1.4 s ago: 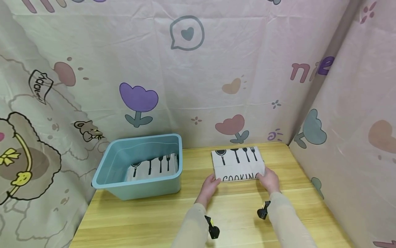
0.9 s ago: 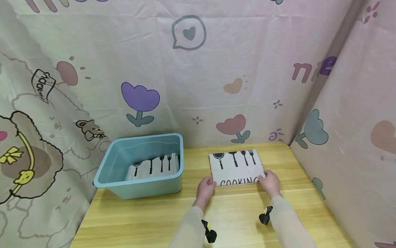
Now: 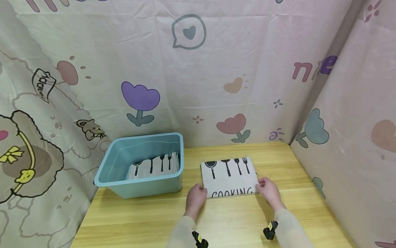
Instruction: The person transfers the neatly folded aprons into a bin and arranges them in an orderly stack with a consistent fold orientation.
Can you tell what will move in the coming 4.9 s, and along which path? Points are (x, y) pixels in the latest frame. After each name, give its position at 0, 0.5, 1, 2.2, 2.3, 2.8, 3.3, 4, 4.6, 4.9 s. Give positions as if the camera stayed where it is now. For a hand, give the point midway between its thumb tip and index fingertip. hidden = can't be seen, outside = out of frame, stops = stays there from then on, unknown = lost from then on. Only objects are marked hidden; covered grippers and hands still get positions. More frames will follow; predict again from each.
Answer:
folded white apron with black utensil print: (230, 178) (226, 183) (225, 184) (225, 184) (225, 184) (223, 187) stops
left hand: (201, 191) (195, 197) (190, 191) (194, 184) (193, 185) (193, 188) (194, 185) stops
right hand: (256, 186) (253, 191) (253, 189) (246, 178) stops

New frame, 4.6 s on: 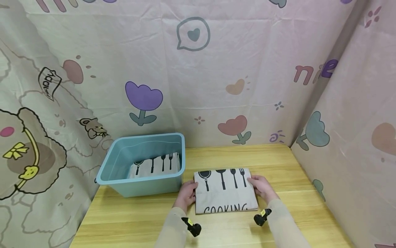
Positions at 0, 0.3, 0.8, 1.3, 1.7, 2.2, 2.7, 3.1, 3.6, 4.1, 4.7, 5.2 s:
folded white apron with black utensil print: (225, 190) (225, 190) (226, 191) (227, 189) (229, 188) (234, 186) (236, 182) (236, 181) (232, 177) (225, 176) (217, 174) (208, 171)
left hand: (193, 183) (193, 183) (194, 183) (193, 181) (194, 180) (198, 178) (199, 174) (199, 172) (194, 168) (185, 166) (176, 164) (168, 160)
right hand: (245, 180) (246, 180) (248, 180) (250, 178) (253, 176) (257, 173) (261, 169) (261, 167) (258, 164) (253, 163) (246, 161) (238, 159)

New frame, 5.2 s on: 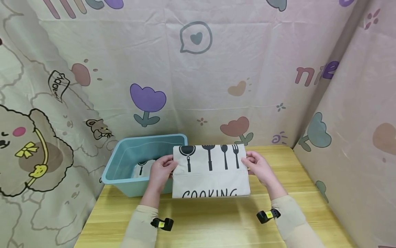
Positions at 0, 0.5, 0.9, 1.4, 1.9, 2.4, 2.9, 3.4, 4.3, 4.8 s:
folded white apron with black utensil print: (210, 171) (202, 169) (195, 168) (184, 165) (171, 161) (162, 157) (154, 152) (148, 150) (146, 154) (147, 158)
left hand: (171, 160) (163, 160) (156, 158) (145, 155) (132, 151) (123, 146) (114, 142) (108, 139) (106, 143) (108, 149)
right hand: (239, 160) (232, 157) (226, 157) (215, 153) (202, 148) (192, 144) (184, 139) (178, 138) (174, 141) (172, 147)

